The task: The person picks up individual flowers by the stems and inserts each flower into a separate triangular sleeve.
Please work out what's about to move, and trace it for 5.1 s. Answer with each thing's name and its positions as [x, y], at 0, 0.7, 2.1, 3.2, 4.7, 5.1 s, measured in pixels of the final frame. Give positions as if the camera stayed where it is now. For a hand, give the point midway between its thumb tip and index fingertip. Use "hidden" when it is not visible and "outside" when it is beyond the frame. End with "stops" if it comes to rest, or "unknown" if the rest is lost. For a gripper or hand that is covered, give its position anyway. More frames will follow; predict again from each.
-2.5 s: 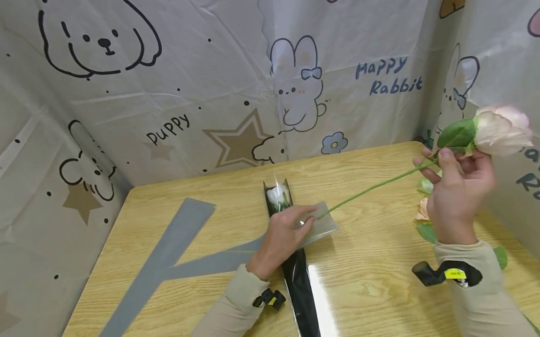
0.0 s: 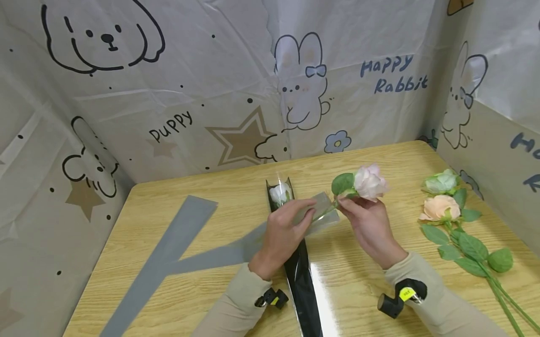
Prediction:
pale pink rose: [347, 190] [339, 190] [327, 207] [316, 196] [324, 205] [321, 210]
gray triangular sleeve: [248, 248] [248, 247] [247, 241] [239, 238] [240, 241] [238, 243]
left hand: [309, 205] [307, 203] [308, 203] [291, 192] [296, 194] [293, 191]
right hand: [334, 191] [332, 191] [331, 206] [313, 224] [313, 207] [312, 212]

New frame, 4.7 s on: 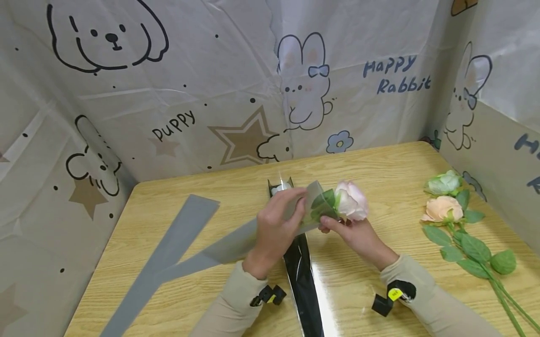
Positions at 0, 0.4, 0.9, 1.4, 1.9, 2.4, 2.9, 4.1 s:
pale pink rose: [327, 205] [323, 210] [321, 211] [320, 205] [314, 199] [309, 200] [308, 203] [303, 210]
gray triangular sleeve: [242, 241] [240, 243] [240, 243] [236, 242] [230, 241] [227, 243] [229, 243] [232, 243]
left hand: [298, 194] [295, 191] [300, 195] [292, 190] [284, 186] [284, 186] [291, 191] [295, 194]
right hand: [315, 207] [314, 212] [312, 213] [313, 215] [332, 194] [335, 193] [334, 194] [323, 205]

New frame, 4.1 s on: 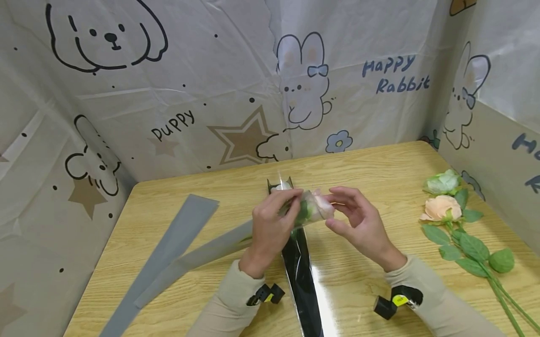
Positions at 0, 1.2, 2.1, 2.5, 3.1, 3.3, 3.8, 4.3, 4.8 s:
pale pink rose: [302, 210] [310, 223] [309, 217] [310, 212] [340, 201] [351, 203] [351, 196] [326, 170] [317, 170]
gray triangular sleeve: [231, 242] [242, 241] [244, 241] [248, 237] [300, 228] [315, 243] [317, 246] [315, 237] [323, 237]
left hand: [294, 193] [307, 203] [302, 196] [299, 197] [313, 211] [322, 220] [319, 214] [303, 197] [301, 197]
right hand: [322, 205] [317, 230] [327, 215] [341, 200] [371, 179] [378, 173] [390, 161] [326, 194] [316, 204]

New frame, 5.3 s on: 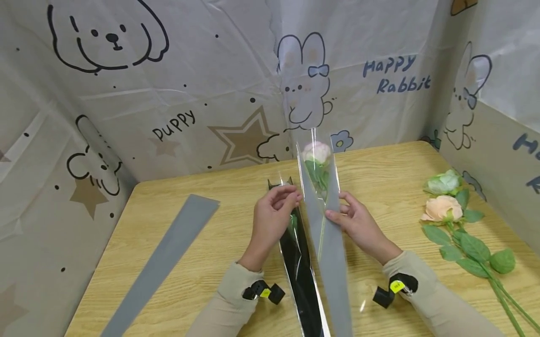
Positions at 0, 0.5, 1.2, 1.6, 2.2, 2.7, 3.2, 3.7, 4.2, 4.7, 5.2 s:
pale pink rose: [318, 174] [315, 185] [309, 201] stops
gray triangular sleeve: [328, 240] [326, 248] [324, 260] stops
left hand: [290, 191] [285, 188] [284, 188] [280, 188] [255, 185] [219, 189] [206, 192] [201, 197] [202, 200] [204, 201] [206, 201]

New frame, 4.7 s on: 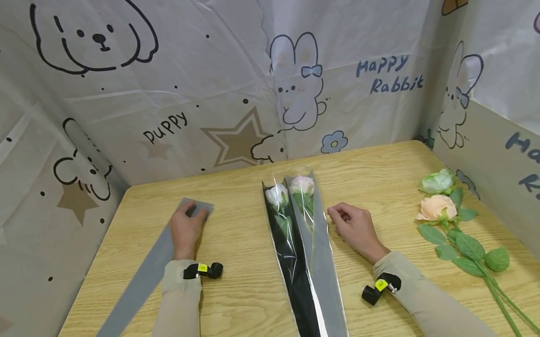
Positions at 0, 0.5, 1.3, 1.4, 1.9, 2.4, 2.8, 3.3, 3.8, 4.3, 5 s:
gray triangular sleeve: [156, 262] [156, 262] [154, 261] [155, 261] [168, 259] [190, 270] [214, 259] [235, 259] stops
left hand: [198, 204] [200, 204] [195, 201] [195, 198] [216, 187] [253, 190] [278, 198] [307, 220] [315, 229] [308, 222] [314, 226]
right hand: [321, 211] [320, 211] [320, 211] [320, 211] [320, 211] [320, 211] [321, 210] [316, 215] [316, 221] [319, 222] [313, 225]

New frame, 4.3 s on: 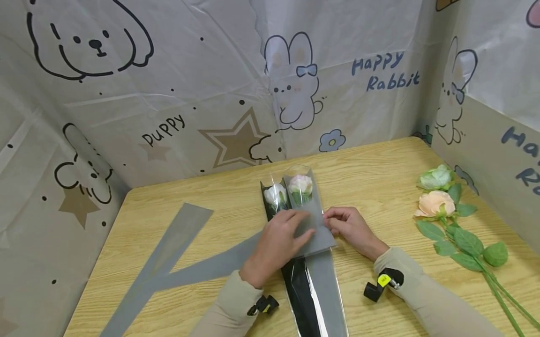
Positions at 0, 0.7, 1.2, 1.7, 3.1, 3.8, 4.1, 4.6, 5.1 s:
gray triangular sleeve: [236, 258] [237, 258] [239, 254] [232, 261] [241, 259] [244, 235] [253, 220] [257, 222] [253, 234]
right hand: [317, 221] [311, 224] [312, 224] [307, 228] [312, 230] [312, 225] [313, 230] [314, 230] [313, 223]

